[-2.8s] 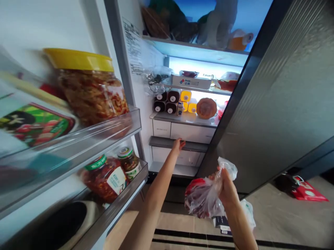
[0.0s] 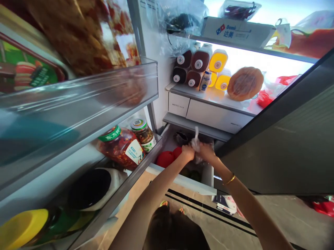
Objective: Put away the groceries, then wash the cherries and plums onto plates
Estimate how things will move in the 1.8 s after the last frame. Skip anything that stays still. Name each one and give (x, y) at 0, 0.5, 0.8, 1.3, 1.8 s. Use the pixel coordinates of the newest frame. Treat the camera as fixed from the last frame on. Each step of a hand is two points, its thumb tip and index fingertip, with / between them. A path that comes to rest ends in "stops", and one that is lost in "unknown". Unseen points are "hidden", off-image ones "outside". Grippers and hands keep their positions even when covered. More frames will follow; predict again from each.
clear plastic bag of red produce: (197, 149) (196, 155) (193, 157) (195, 160) (195, 160)
left hand: (193, 159)/(193, 151) (190, 168)/(197, 162) (188, 147)/(190, 144) (185, 140)/(183, 137) (181, 144)/(178, 140)
right hand: (199, 152)/(199, 145) (197, 178)/(196, 168) (193, 148)/(193, 141) (194, 153)/(191, 146) (193, 147)/(190, 143)

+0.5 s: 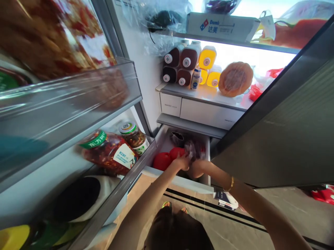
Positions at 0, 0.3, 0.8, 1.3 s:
left hand: (186, 167)/(194, 160) (183, 146)/(186, 144) (181, 139)/(179, 136) (176, 144)/(173, 140)
right hand: (194, 177)/(193, 167) (189, 147)/(188, 140) (191, 152)/(188, 145) (189, 146)/(186, 142)

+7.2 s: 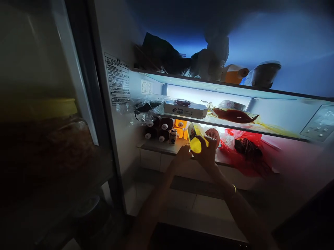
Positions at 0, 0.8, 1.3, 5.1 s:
yellow juice bottle: (196, 140) (190, 130) (191, 129) (194, 128)
red plastic bag with dark contents: (245, 149) (245, 149) (245, 149) (255, 152)
left hand: (194, 149)/(196, 149) (190, 135)/(189, 125) (184, 129)/(188, 122) (231, 133)/(227, 135)
right hand: (193, 145)/(196, 136) (188, 135)/(187, 123) (199, 143)/(213, 128) (249, 156)/(254, 155)

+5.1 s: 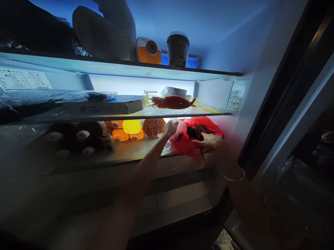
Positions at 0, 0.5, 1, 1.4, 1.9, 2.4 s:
small clear bag of pink meat: (177, 130) (174, 143) (168, 169) (178, 184) (178, 193) (172, 196)
right hand: (191, 141)/(200, 137) (203, 156)/(207, 141) (219, 158)/(212, 157) (214, 149)/(218, 153) (203, 128)/(204, 125) (201, 142)/(205, 139)

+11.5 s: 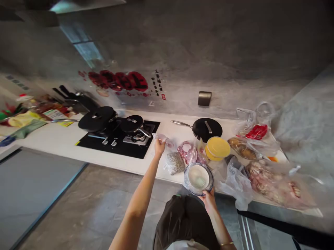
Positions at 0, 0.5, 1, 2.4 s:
plastic-wrapped bowl: (198, 178) (195, 165) (225, 185) hidden
left hand: (165, 142)/(163, 140) (170, 142)/(165, 137) outside unknown
right hand: (203, 190)/(208, 181) (202, 178)/(207, 177) outside/(247, 238) unknown

